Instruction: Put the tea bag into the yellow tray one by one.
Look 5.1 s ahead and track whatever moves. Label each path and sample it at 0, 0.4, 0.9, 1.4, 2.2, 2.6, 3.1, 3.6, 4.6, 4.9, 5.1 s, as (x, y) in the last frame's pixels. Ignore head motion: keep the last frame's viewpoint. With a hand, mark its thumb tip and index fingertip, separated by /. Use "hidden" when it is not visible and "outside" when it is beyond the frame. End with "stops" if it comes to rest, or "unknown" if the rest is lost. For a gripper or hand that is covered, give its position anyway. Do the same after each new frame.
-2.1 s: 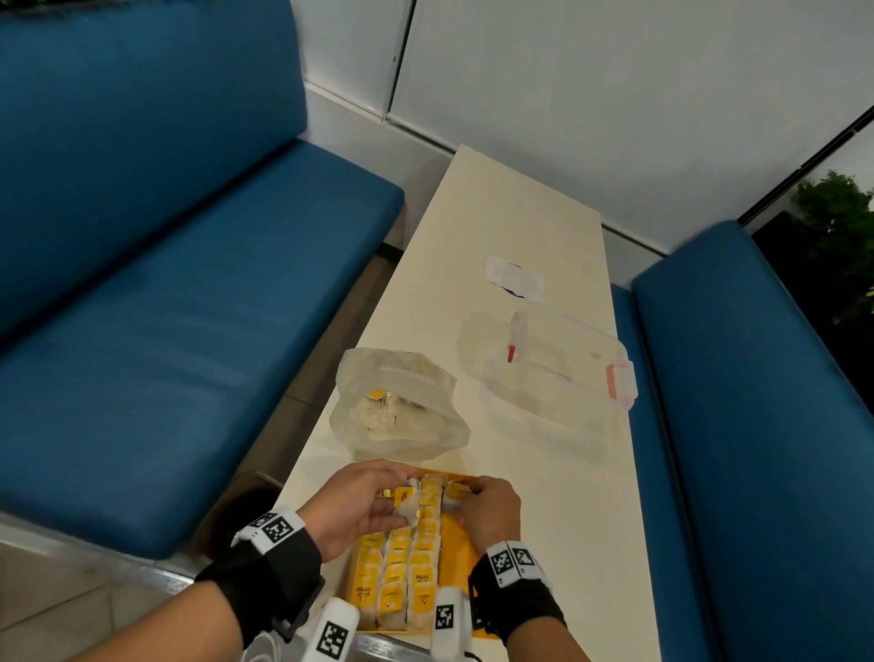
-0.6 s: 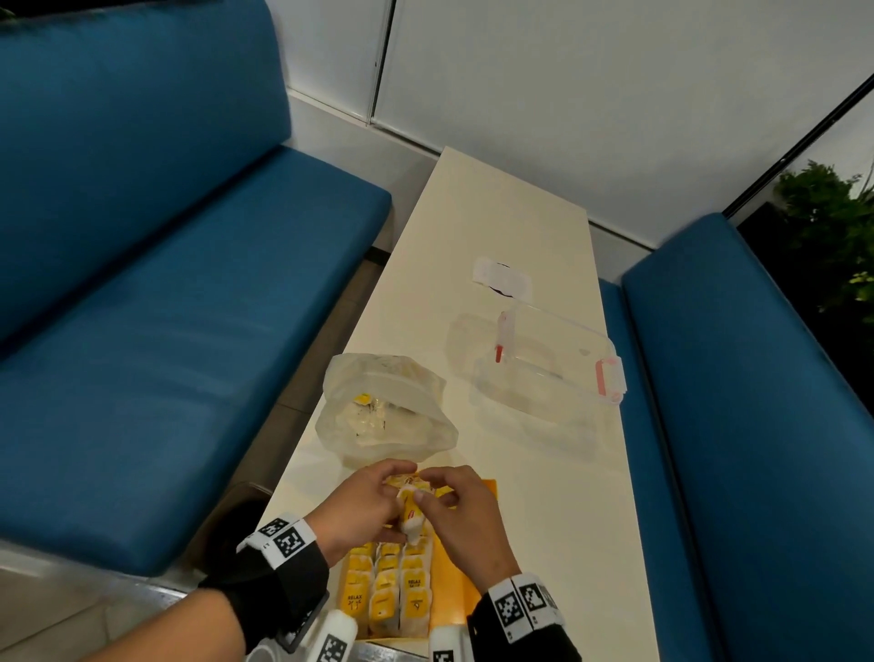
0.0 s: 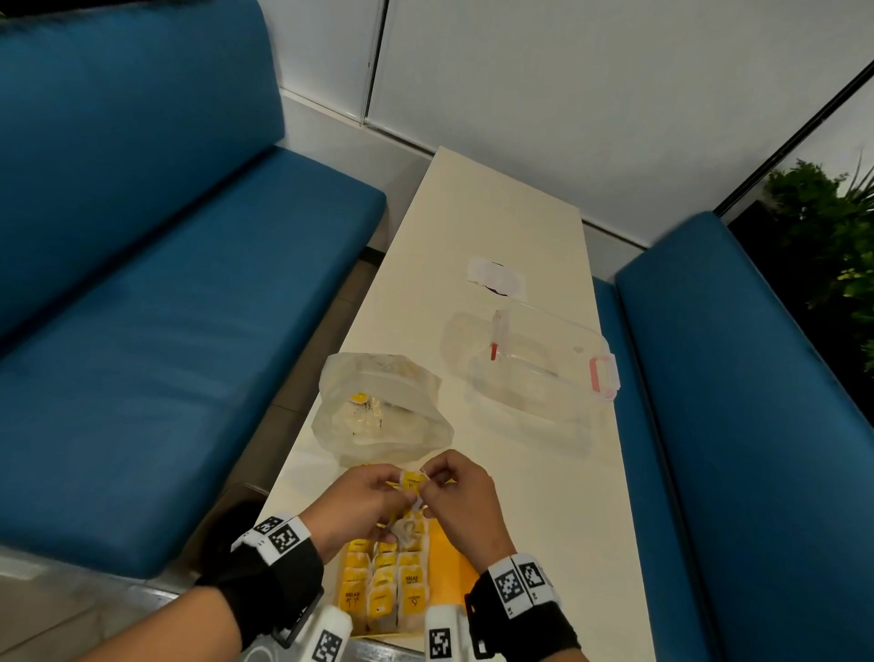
tea bag with yellow tag: (412, 485) (419, 483) (456, 499) (446, 512) (440, 507) (440, 500) stops
tea bag with yellow tag: hidden (396, 526) (393, 521) (392, 520) (393, 522) (393, 514) (405, 510) (418, 497) (442, 505) (445, 531) (438, 525)
left hand: (414, 498)/(421, 494) (409, 506)/(416, 488) (399, 501)/(408, 487) (397, 497)/(406, 486) (395, 499)/(405, 488) (385, 481)/(405, 485) (399, 478)/(418, 482) (414, 512)/(421, 496) (394, 481)/(391, 487) (360, 502)/(342, 489) (360, 502)/(352, 490)
right hand: (425, 489)/(420, 480) (434, 480)/(433, 480) (469, 493)/(465, 493) (460, 511)/(455, 508) (454, 502)/(448, 495) (456, 486)/(457, 482) (414, 511)/(409, 507) (424, 505)/(421, 484) (464, 496)/(463, 497) (461, 527)/(451, 525) (454, 524)/(443, 523)

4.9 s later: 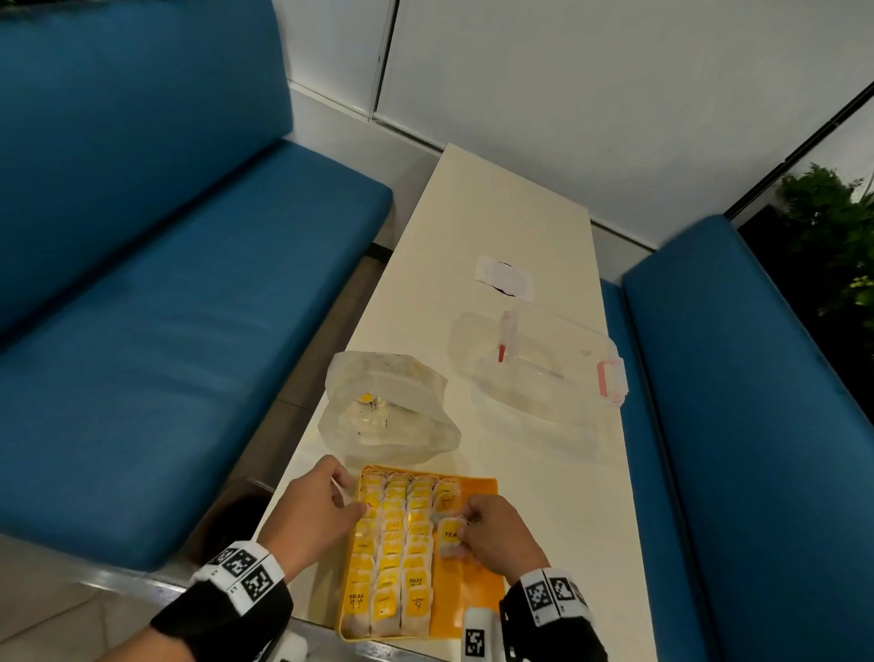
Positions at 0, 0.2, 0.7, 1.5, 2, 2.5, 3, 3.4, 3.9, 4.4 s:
translucent plastic bag: (388, 407) (388, 407) (388, 407) (395, 384) (388, 385) (392, 388) (391, 391) (393, 390) (403, 384) (405, 386)
tea bag with yellow tag: (451, 534) (444, 528) (443, 514) stops
bunch of tea bags: hidden hidden hidden (398, 382) hidden hidden hidden hidden (420, 389) (421, 389)
left hand: (365, 503)/(348, 489) (365, 503)/(357, 490) (365, 504)/(359, 490) (368, 378)/(380, 342) (416, 425)/(399, 405) unknown
right hand: (466, 530)/(456, 528) (458, 526)/(447, 525) (449, 521)/(451, 503) (458, 391)/(453, 391) (434, 410)/(429, 411) (442, 411)/(436, 411) (442, 413)/(437, 414) (452, 408)/(444, 409) (460, 401)/(455, 400) (466, 411)/(463, 410)

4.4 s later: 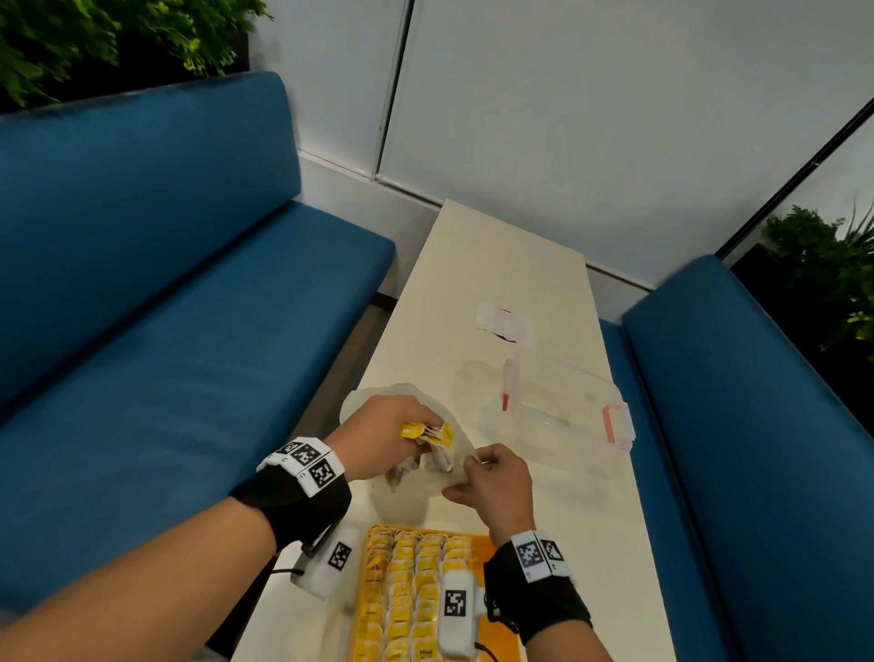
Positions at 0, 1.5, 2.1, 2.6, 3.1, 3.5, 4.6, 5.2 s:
translucent plastic bag: (410, 440) (383, 448) stops
bunch of tea bags: (426, 444) (428, 506) (420, 519) (419, 530) (419, 540) (415, 546) (406, 555) (405, 556)
tea bag with yellow tag: hidden hidden hidden hidden hidden (439, 513) (464, 487) (473, 493)
left hand: (425, 446)/(437, 421) (433, 456)/(461, 490) (426, 483)/(454, 505) (430, 488)/(455, 506) (436, 500)/(449, 499) (430, 500)/(446, 495) (416, 497)/(442, 509) (431, 512)/(442, 503)
right hand: (471, 464)/(469, 463) (416, 506)/(415, 480) (446, 552)/(427, 467) (456, 541)/(438, 528) (440, 518)/(454, 504) (448, 515)/(447, 515) (486, 481)/(480, 486) (493, 483)/(486, 489)

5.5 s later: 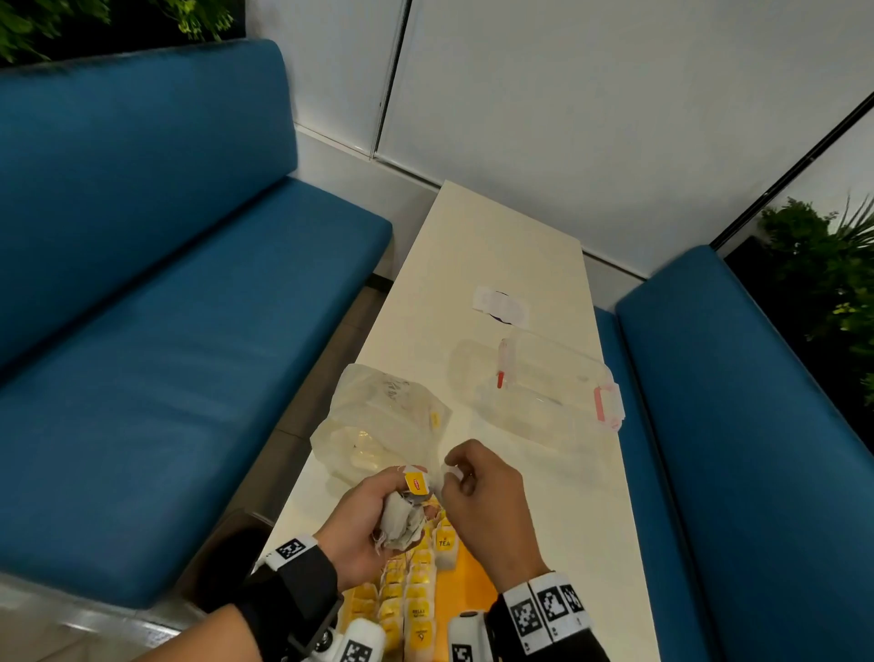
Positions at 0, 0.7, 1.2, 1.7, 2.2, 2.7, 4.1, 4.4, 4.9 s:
bunch of tea bags: (402, 517) (402, 517) (365, 548) (361, 562) (357, 558) (369, 561) (388, 576) (375, 563) (371, 555)
tea bag with yellow tag: (447, 478) (420, 486) (472, 562) (450, 566) (439, 558) (440, 560) hidden hidden hidden
tea bag with yellow tag: hidden hidden (388, 518) (381, 536) (376, 529) (399, 534) (446, 537) (462, 561) (445, 584)
left hand: (429, 481)/(432, 476) (420, 482)/(424, 485) (389, 516)/(392, 516) (384, 533)/(387, 531) (377, 530)/(379, 529) (403, 526)/(402, 525) (435, 533)/(435, 531) (405, 521)/(414, 517) (398, 515)/(404, 511)
right hand: (452, 475)/(447, 464) (422, 484)/(419, 477) (488, 552)/(477, 557) (464, 552)/(454, 553) (454, 547)/(442, 544) (440, 516)/(440, 508) (451, 536)/(452, 535) (475, 554)/(473, 551) (459, 576)/(453, 567)

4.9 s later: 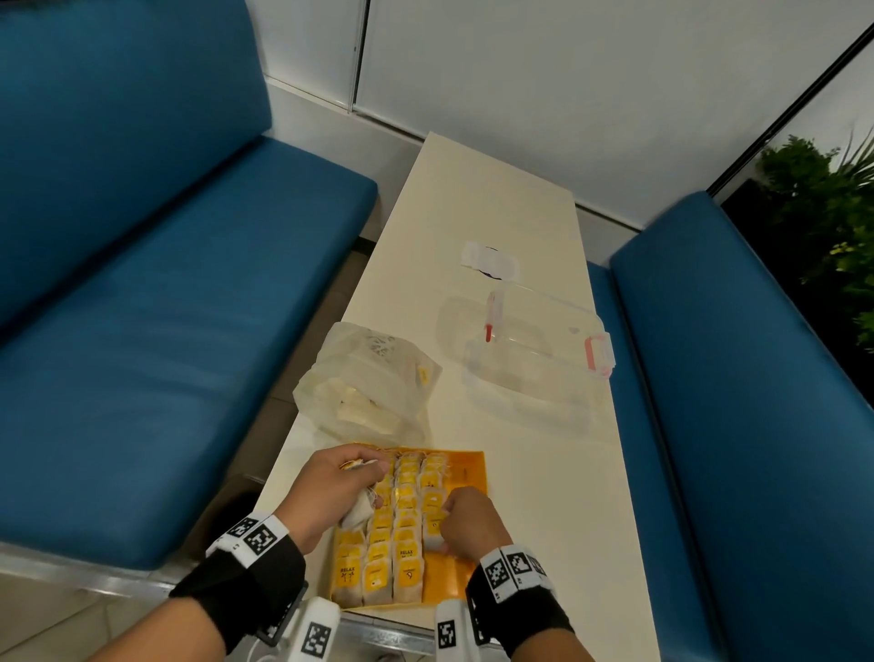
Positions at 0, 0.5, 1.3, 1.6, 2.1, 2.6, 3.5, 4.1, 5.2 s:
tea bag with yellow tag: hidden hidden hidden hidden hidden (406, 465) (435, 467) (436, 550) (430, 537)
left hand: (386, 467)/(392, 463) (385, 467)/(389, 466) (386, 468)/(390, 466) (373, 427)/(396, 460) (381, 420)/(421, 452) (404, 457)/(419, 470) (393, 466)/(393, 462) (385, 472)/(388, 472) (367, 423)/(403, 458)
right hand: (451, 523)/(446, 514) (446, 520)/(438, 515) (444, 481)/(434, 471) (450, 470)/(444, 448) (413, 463)/(399, 448) (422, 456)/(415, 451) (454, 464)/(453, 462) (449, 534)/(437, 532) (417, 478)/(412, 470)

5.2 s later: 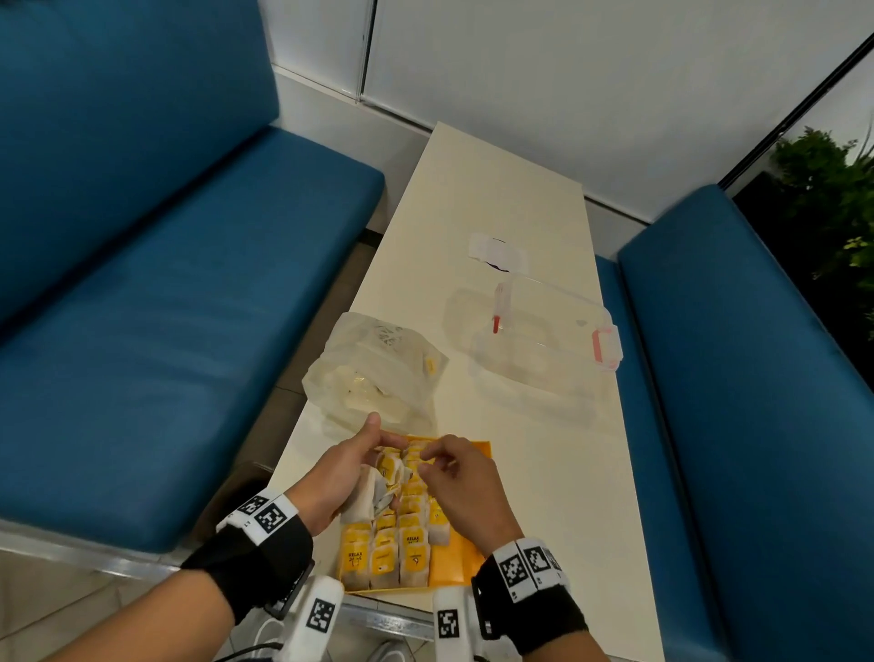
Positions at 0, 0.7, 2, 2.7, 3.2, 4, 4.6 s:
tea bag with yellow tag: (391, 468) (399, 474) (453, 491) (437, 532) (436, 527) (436, 527) hidden
tea bag with yellow tag: hidden hidden hidden (387, 465) (393, 469) (418, 447) (450, 530)
left hand: (375, 411)/(411, 446) (391, 420)/(423, 451) (402, 458)/(406, 459) (390, 426)/(406, 453) (375, 409)/(408, 444) (416, 461)/(419, 467) (400, 466)/(403, 455)
right hand: (425, 466)/(419, 458) (408, 469)/(410, 466) (462, 484)/(464, 483) (451, 523)/(442, 516) (435, 479)/(441, 472) (423, 444)/(427, 444) (460, 518)/(457, 518)

